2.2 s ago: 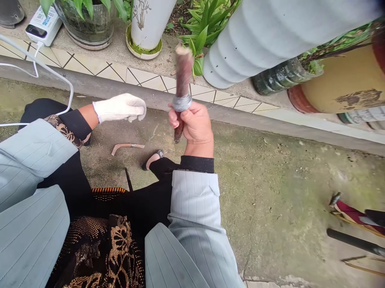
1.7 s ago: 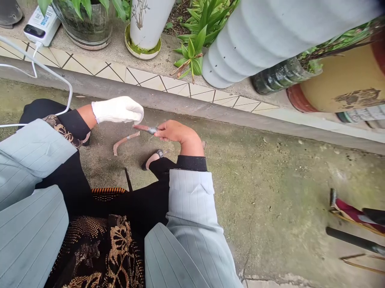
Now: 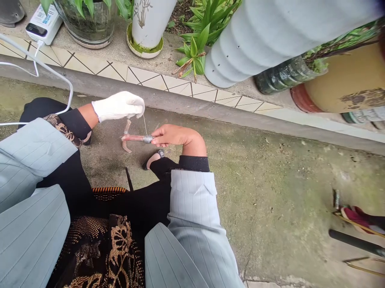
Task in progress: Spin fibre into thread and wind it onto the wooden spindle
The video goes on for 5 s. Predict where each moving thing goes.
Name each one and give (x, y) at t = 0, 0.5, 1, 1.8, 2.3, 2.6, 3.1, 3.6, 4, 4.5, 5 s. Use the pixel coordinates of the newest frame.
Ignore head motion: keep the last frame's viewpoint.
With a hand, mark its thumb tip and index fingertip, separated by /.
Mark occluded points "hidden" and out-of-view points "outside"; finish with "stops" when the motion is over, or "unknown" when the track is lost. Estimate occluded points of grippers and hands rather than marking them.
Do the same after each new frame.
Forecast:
straight wooden spindle with grey thread: (147, 139) (179, 94) (167, 112) (150, 132) (157, 120) (148, 137) (174, 101) (153, 133) (185, 96) (146, 139) (159, 117)
curved wooden stick: (125, 134) (122, 141) (119, 145) (123, 143) (124, 144) (120, 129) (127, 136) (117, 142) (119, 137) (127, 142) (119, 138)
small coil of grey thread: (141, 110) (142, 123) (142, 114) (143, 119) (142, 120) (141, 117) (144, 122) (140, 113) (142, 125) (140, 103) (141, 125)
left hand: (141, 112)/(142, 117) (143, 127)/(139, 132) (145, 118)/(141, 123) (145, 123)/(141, 127) (143, 124)/(139, 129) (141, 121)/(137, 124) (145, 125)/(140, 130) (142, 116)/(138, 120) (142, 129)/(138, 134) (144, 104)/(141, 109) (142, 128)/(138, 131)
right hand: (150, 144)/(158, 145) (173, 97)/(168, 106) (163, 120)/(161, 125) (152, 141)/(155, 141) (154, 126)/(160, 130) (151, 145)/(153, 146) (168, 101)/(167, 110) (156, 141)/(157, 142) (179, 92)/(175, 103) (150, 145)/(156, 147) (155, 122)/(160, 127)

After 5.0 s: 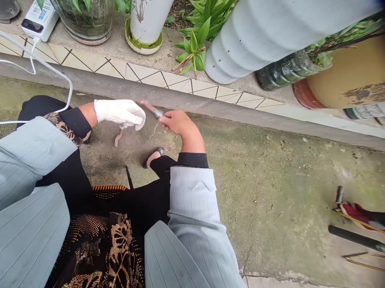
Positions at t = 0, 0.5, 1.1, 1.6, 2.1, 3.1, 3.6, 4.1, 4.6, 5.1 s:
straight wooden spindle with grey thread: (158, 114) (161, 112) (147, 136) (178, 95) (171, 100) (200, 80) (147, 136) (172, 105) (156, 116) (152, 122)
curved wooden stick: (119, 136) (118, 133) (126, 130) (123, 142) (108, 147) (117, 134) (110, 127) (110, 132) (114, 138) (115, 136)
small coil of grey thread: (141, 122) (141, 110) (139, 111) (142, 124) (140, 110) (142, 117) (140, 105) (141, 124) (139, 116) (136, 107)
left hand: (142, 126)/(138, 129) (144, 113)/(139, 118) (142, 115)/(137, 119) (143, 129)/(139, 132) (143, 112)/(139, 118) (145, 120)/(141, 126) (142, 107)/(140, 113) (141, 130)/(138, 132) (144, 112)/(140, 116) (141, 111)/(135, 116)
right hand: (154, 120)/(160, 125) (161, 117)/(158, 122) (150, 143)/(157, 144) (170, 97)/(169, 106) (173, 107)/(164, 111) (196, 85)/(186, 94) (151, 141)/(156, 141) (167, 106)/(170, 114) (153, 123)/(155, 128) (153, 129)/(157, 131)

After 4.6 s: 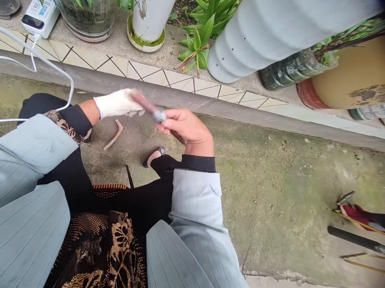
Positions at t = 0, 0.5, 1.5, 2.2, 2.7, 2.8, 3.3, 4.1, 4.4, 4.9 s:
straight wooden spindle with grey thread: (158, 115) (153, 121) (155, 121) (155, 113) (198, 72) (202, 77) (144, 147) (170, 117) (202, 98) (144, 147)
curved wooden stick: (115, 137) (114, 135) (105, 129) (97, 139) (112, 124) (116, 125) (132, 134) stops
small coil of grey thread: (140, 116) (137, 106) (125, 109) (130, 130) (135, 113) (139, 122) (138, 110) (144, 117) (141, 125) (138, 119)
left hand: (146, 111)/(142, 115) (142, 110)/(136, 115) (125, 115)/(122, 122) (130, 132)/(127, 138) (141, 114)/(135, 124) (143, 123)/(136, 131) (141, 113)/(135, 119) (145, 119)/(140, 125) (145, 129)/(139, 135) (140, 122)/(133, 127)
right hand: (155, 123)/(156, 128) (154, 128)/(158, 130) (153, 128)/(156, 131) (153, 119)/(155, 125) (195, 74)/(181, 88) (202, 74)/(188, 87) (150, 156)/(152, 157) (171, 126)/(163, 130) (202, 96)/(192, 107) (147, 152)/(154, 155)

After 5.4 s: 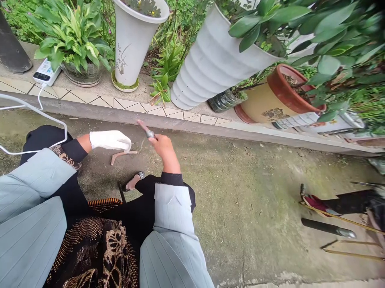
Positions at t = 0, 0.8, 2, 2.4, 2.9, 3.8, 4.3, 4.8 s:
straight wooden spindle with grey thread: (150, 134) (165, 126) (138, 150) (148, 131) (132, 154) (142, 139) (149, 135) (126, 164)
curved wooden stick: (122, 154) (122, 154) (122, 154) (122, 154) (122, 154) (108, 155) (111, 148) (113, 150)
small coil of grey thread: (128, 146) (126, 140) (125, 145) (127, 138) (125, 144) (125, 148) (123, 130) (124, 137)
left hand: (129, 149)/(126, 153) (127, 143)/(124, 147) (125, 148)/(122, 151) (128, 140)/(126, 144) (124, 147)/(122, 149) (125, 150)/(123, 154) (126, 133)/(124, 138) (125, 139)/(122, 142)
right hand: (150, 138)/(150, 141) (163, 129)/(158, 132) (140, 154)/(142, 155) (147, 137)/(146, 140) (135, 159)/(138, 161) (143, 145)/(145, 148) (147, 141)/(143, 142) (133, 165)/(137, 166)

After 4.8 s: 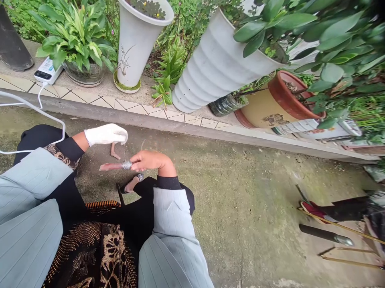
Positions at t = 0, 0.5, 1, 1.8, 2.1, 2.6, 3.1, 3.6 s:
straight wooden spindle with grey thread: (126, 166) (144, 138) (140, 146) (156, 129) (138, 139) (142, 140) (124, 170) (146, 138)
curved wooden stick: (113, 151) (115, 153) (113, 151) (114, 152) (114, 157) (107, 161) (109, 161) (96, 168)
small coil of grey thread: (125, 138) (125, 150) (126, 146) (128, 138) (126, 147) (120, 143) (120, 153) (124, 157)
left hand: (126, 140)/(123, 144) (126, 154)/(121, 157) (128, 144)/(126, 148) (128, 141)/(127, 145) (125, 150)/(122, 154) (119, 146)/(118, 150) (119, 156)/(114, 158) (123, 161)/(120, 164)
right hand: (133, 167)/(137, 168) (142, 143)/(144, 145) (138, 152)/(137, 153) (156, 127)/(153, 133) (136, 142)/(139, 145) (137, 142)/(134, 144) (125, 174)/(126, 174) (143, 137)/(144, 139)

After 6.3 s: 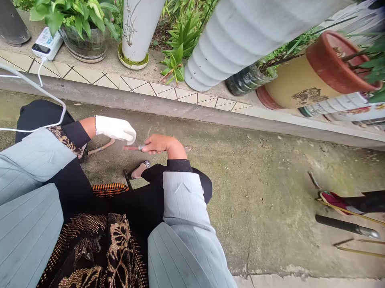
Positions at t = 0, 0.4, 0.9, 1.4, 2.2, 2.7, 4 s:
straight wooden spindle with grey thread: (141, 148) (140, 144) (141, 151) (158, 116) (147, 127) (136, 155) (156, 116)
small coil of grey thread: (132, 139) (131, 131) (131, 136) (133, 133) (130, 129) (131, 143) (136, 139)
right hand: (142, 149)/(147, 150) (142, 148)/(143, 149) (140, 151)/(145, 151) (153, 117)/(151, 121) (144, 134)/(143, 133) (142, 159)/(143, 159) (151, 118)/(148, 116)

